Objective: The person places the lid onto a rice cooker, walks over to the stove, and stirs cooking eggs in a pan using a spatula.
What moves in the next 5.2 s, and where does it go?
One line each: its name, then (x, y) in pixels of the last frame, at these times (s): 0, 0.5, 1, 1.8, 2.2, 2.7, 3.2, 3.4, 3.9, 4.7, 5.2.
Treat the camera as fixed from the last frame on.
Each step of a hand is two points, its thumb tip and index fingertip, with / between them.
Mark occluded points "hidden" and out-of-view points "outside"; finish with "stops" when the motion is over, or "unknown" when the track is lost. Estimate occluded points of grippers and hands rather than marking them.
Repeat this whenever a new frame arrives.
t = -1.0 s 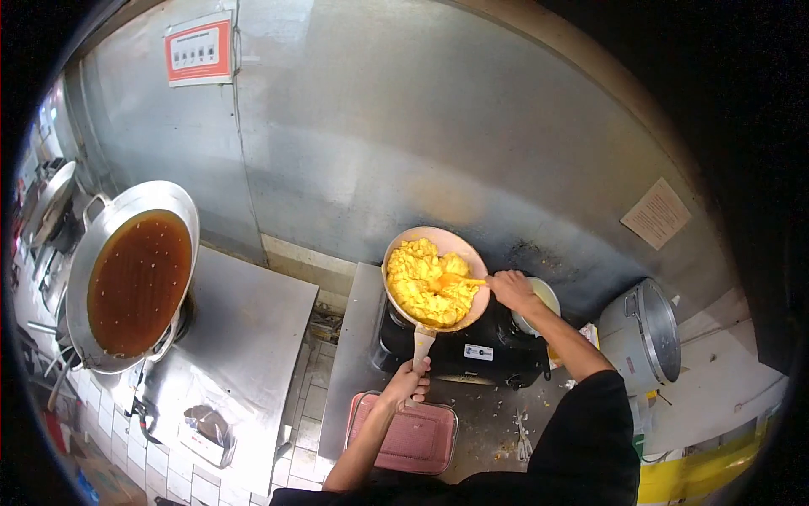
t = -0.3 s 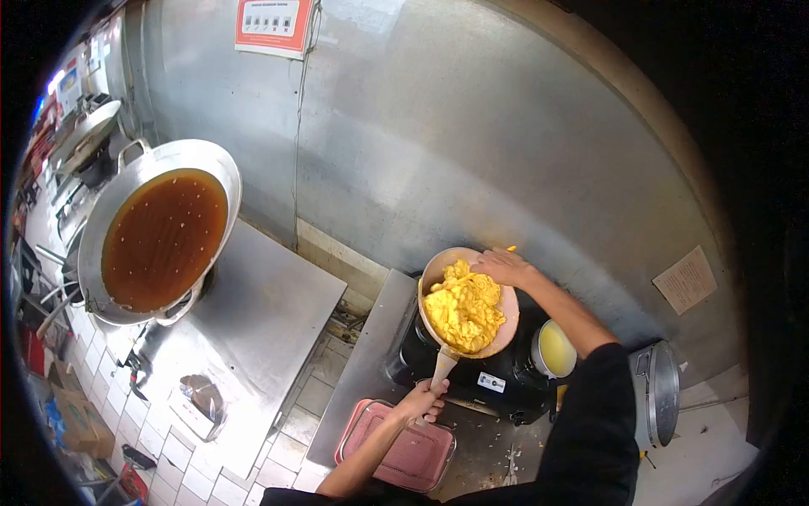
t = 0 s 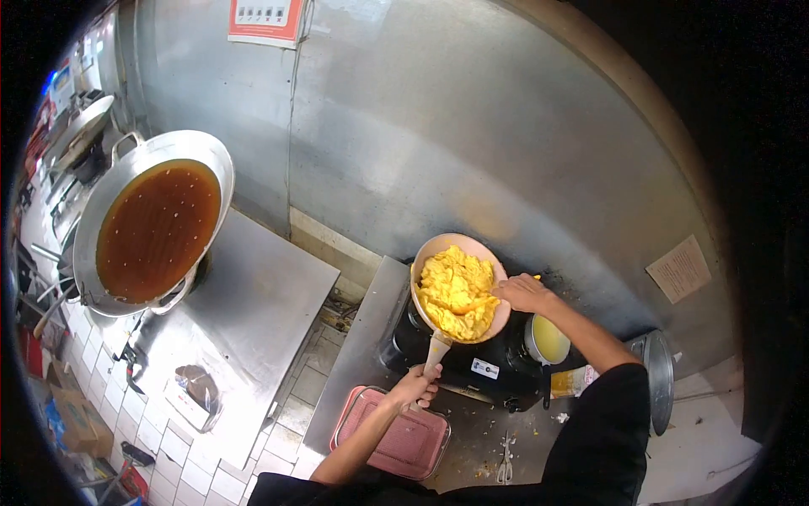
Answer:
orange spatula: (493, 297) (481, 331) (493, 304) (501, 299) (517, 288) (480, 267) (497, 295) (494, 304) (492, 293) (491, 305) (462, 276)
right hand: (506, 293)/(500, 291) (487, 330)/(485, 328) (490, 313)/(490, 315) (508, 308)/(509, 308) (533, 299)/(530, 298) (484, 270)/(486, 267) (504, 301)/(508, 299) (511, 312)/(515, 310) (504, 304)/(505, 303) (506, 308)/(507, 311) (474, 279)/(476, 278)

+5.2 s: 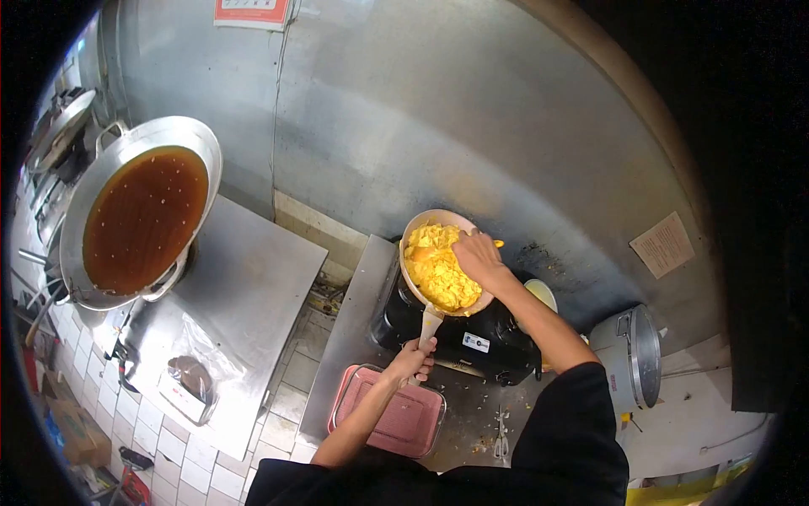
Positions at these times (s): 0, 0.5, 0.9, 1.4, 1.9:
orange spatula: (453, 249) (480, 252) (465, 284) (480, 270) (502, 274)
right hand: (464, 252)/(466, 251) (497, 256)/(500, 258) (479, 283)/(483, 282) (492, 274)/(495, 276) (516, 279)/(520, 281)

